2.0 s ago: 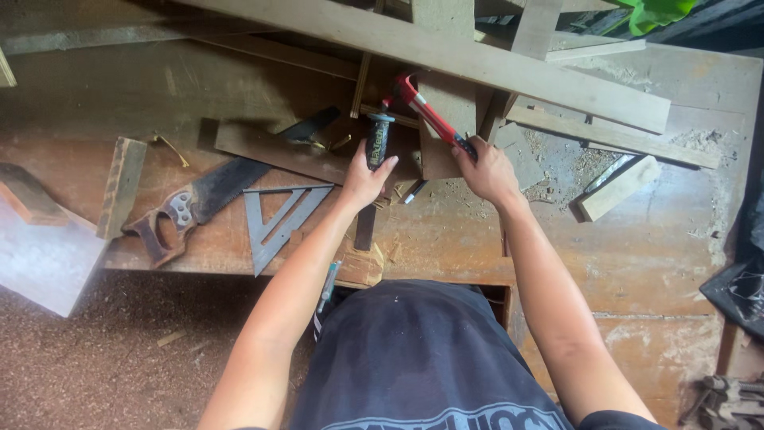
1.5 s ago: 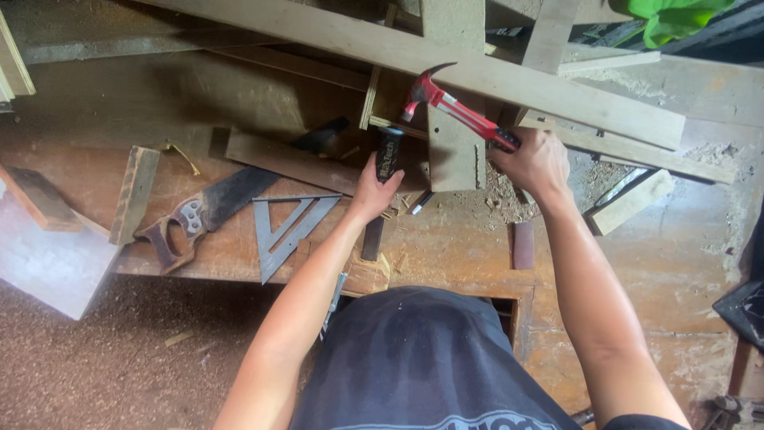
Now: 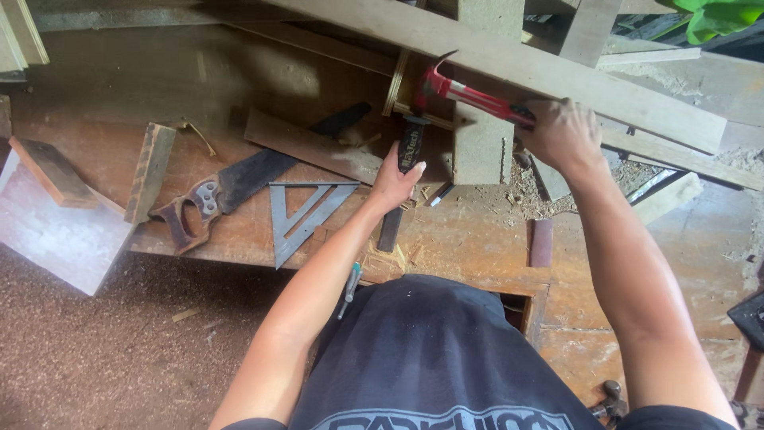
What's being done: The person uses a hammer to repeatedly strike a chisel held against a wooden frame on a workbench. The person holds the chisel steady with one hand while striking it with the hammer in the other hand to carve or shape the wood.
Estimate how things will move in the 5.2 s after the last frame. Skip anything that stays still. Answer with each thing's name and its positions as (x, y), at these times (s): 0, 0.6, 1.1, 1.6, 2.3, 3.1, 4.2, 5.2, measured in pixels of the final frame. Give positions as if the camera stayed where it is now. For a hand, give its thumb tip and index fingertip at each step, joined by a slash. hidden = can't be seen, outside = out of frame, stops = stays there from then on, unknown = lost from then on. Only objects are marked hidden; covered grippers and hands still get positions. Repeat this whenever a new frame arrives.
red claw hammer: (470, 97) (476, 98) (476, 98) (513, 44) (480, 74) (484, 86) (491, 74) (491, 73)
right hand: (522, 125)/(528, 108) (522, 128)/(533, 115) (521, 120)/(534, 115) (535, 94)/(549, 96) (518, 122)/(527, 115) (517, 121)/(527, 106) (526, 116)/(537, 119) (521, 121)/(531, 114)

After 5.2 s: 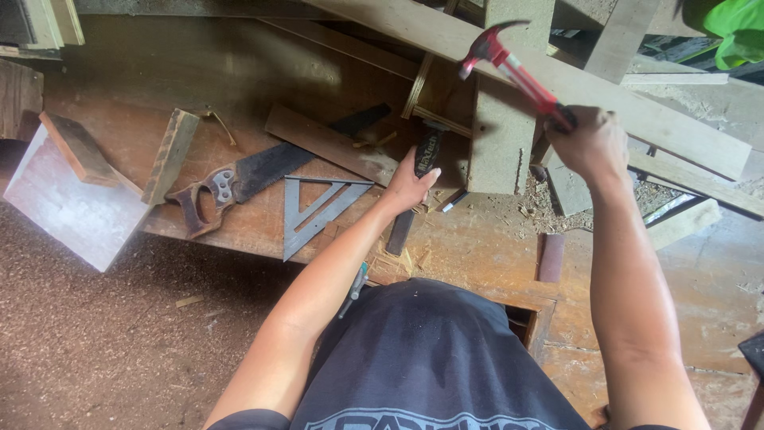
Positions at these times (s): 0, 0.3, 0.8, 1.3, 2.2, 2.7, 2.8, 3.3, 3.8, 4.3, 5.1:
red claw hammer: (522, 75) (534, 69) (506, 93) (525, 79) (516, 84) (500, 101) (507, 79) (549, 55) (541, 55) (500, 108) (488, 129)
right hand: (549, 127)/(559, 121) (561, 119)/(577, 119) (537, 133)/(545, 124) (543, 131)/(555, 127) (542, 124)/(557, 116) (538, 134)/(546, 120) (540, 133)/(548, 128) (556, 113)/(573, 116) (551, 122)/(561, 123) (537, 149)/(548, 134) (502, 171)/(522, 173)

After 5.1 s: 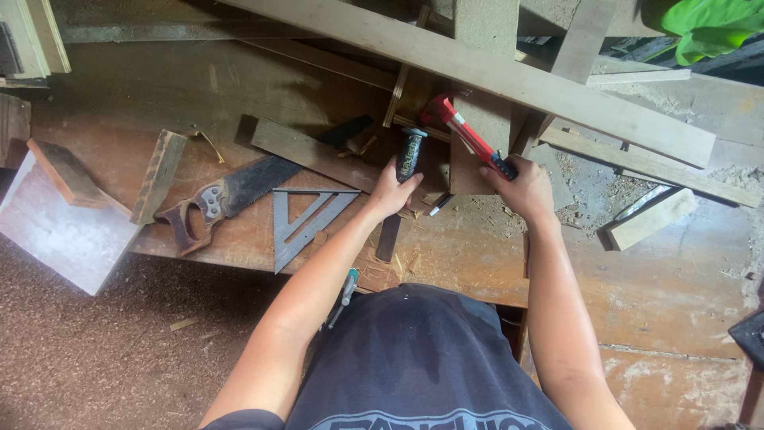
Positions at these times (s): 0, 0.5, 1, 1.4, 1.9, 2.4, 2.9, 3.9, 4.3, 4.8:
red claw hammer: (467, 134) (470, 136) (469, 136) (472, 136) (473, 137) (489, 126) (509, 115) (479, 122) (485, 106) (493, 101)
black-handled chisel: (407, 162) (408, 162) (410, 155) (426, 156) (435, 161) (421, 158) (422, 153) (419, 154) stops
left hand: (423, 177)/(412, 164) (424, 175)/(412, 168) (431, 156)/(416, 164) (440, 167)/(434, 172) (449, 170)/(441, 168) (438, 165)/(432, 159) stops
right hand: (483, 173)/(502, 174) (482, 172)/(502, 179) (482, 171)/(500, 177) (484, 169)/(505, 172) (486, 169)/(506, 173) (500, 162)/(515, 163) (532, 150)/(548, 151) (512, 154)/(524, 146) (509, 147)/(519, 138) (514, 139)/(525, 134)

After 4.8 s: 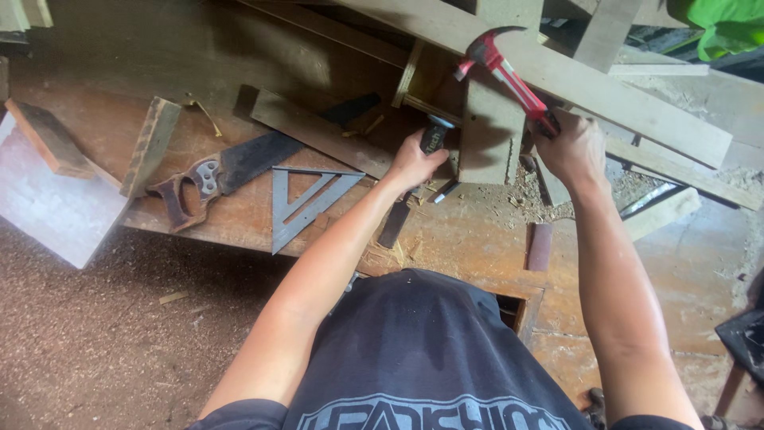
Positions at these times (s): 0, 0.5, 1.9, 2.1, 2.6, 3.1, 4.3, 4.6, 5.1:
red claw hammer: (514, 84) (513, 91) (500, 100) (502, 102) (503, 101) (504, 104) (502, 100) (503, 96) (508, 100)
black-handled chisel: (431, 142) (429, 139) (426, 126) (434, 131) (425, 126) stops
left hand: (448, 152)/(442, 144) (445, 151)/(441, 142) (444, 136)/(437, 132) (449, 143)/(445, 136) (440, 138)/(434, 128) (442, 135)/(435, 132) (437, 131)/(430, 126) (442, 136)/(436, 128) (435, 135)/(431, 130)
right hand: (533, 126)/(545, 121) (533, 133)/(541, 127) (522, 142)/(532, 138) (523, 141)/(531, 132) (522, 143)/(532, 134) (523, 143)/(532, 135) (523, 137)/(542, 128) (525, 132)/(541, 126) (532, 135)/(545, 128)

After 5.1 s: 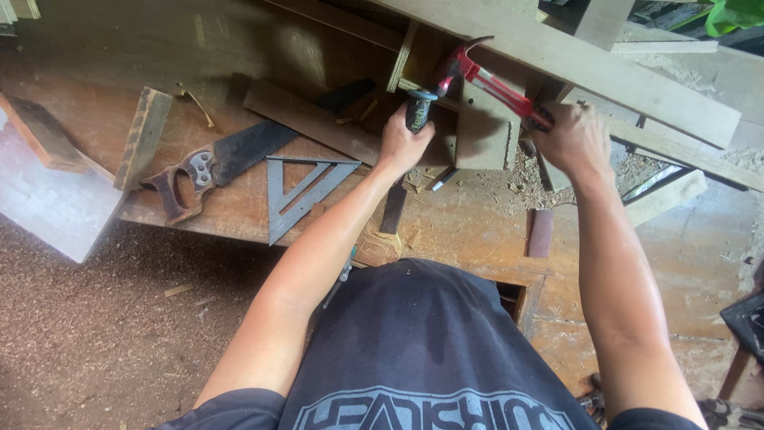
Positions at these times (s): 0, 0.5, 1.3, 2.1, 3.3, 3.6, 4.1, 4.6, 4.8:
red claw hammer: (499, 88) (490, 89) (485, 92) (506, 87) (495, 90) (493, 94) (489, 93) stops
black-handled chisel: (417, 118) (421, 122) (428, 127) (420, 129) (422, 123) (430, 129) (421, 124) (394, 108) (403, 112)
left hand: (427, 126)/(423, 121) (432, 133)/(427, 125) (439, 136)/(432, 132) (436, 140)/(430, 136) (432, 135)/(429, 130) (438, 140)/(434, 129) (433, 136)/(428, 131) (413, 114)/(404, 112) (421, 116)/(410, 115)
right hand: (525, 123)/(537, 116) (515, 124)/(531, 113) (509, 127)/(525, 115) (517, 128)/(533, 124) (511, 132)/(525, 123) (518, 129)/(530, 123) (508, 136)/(525, 127) (498, 137)/(515, 130) (501, 137)/(519, 127)

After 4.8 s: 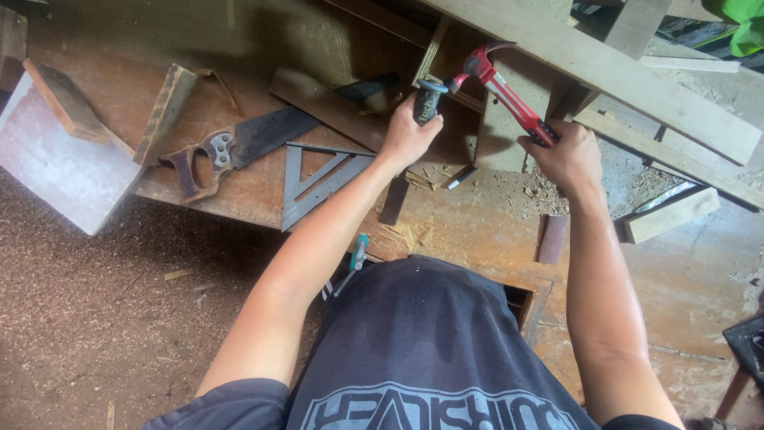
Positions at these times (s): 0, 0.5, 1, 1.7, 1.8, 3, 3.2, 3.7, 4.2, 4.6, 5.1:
red claw hammer: (510, 98) (526, 83) (515, 96) (559, 46) (512, 95) (512, 81) (515, 73) (542, 47) (530, 85) (569, 47) (533, 69)
black-handled chisel: (425, 110) (432, 119) (441, 122) (434, 118) (435, 120) (429, 117) (432, 120) (428, 118) (431, 120) (419, 111) (428, 119)
left hand: (442, 116)/(432, 113) (444, 128)/(438, 118) (447, 131)/(441, 117) (446, 129)/(439, 115) (444, 128)/(439, 112) (436, 125)/(431, 111) (439, 129)/(431, 115) (438, 130)/(432, 117) (440, 131)/(433, 118) (432, 121)/(426, 115) (439, 132)/(432, 123)
right hand: (521, 142)/(539, 134) (529, 133)/(549, 130) (530, 134)/(548, 125) (556, 108)/(573, 107) (544, 127)/(557, 116) (544, 113)/(553, 113) (536, 110)/(550, 103) (545, 102)/(564, 101) (555, 119)/(570, 114) (578, 98)/(599, 103) (554, 110)/(573, 98)

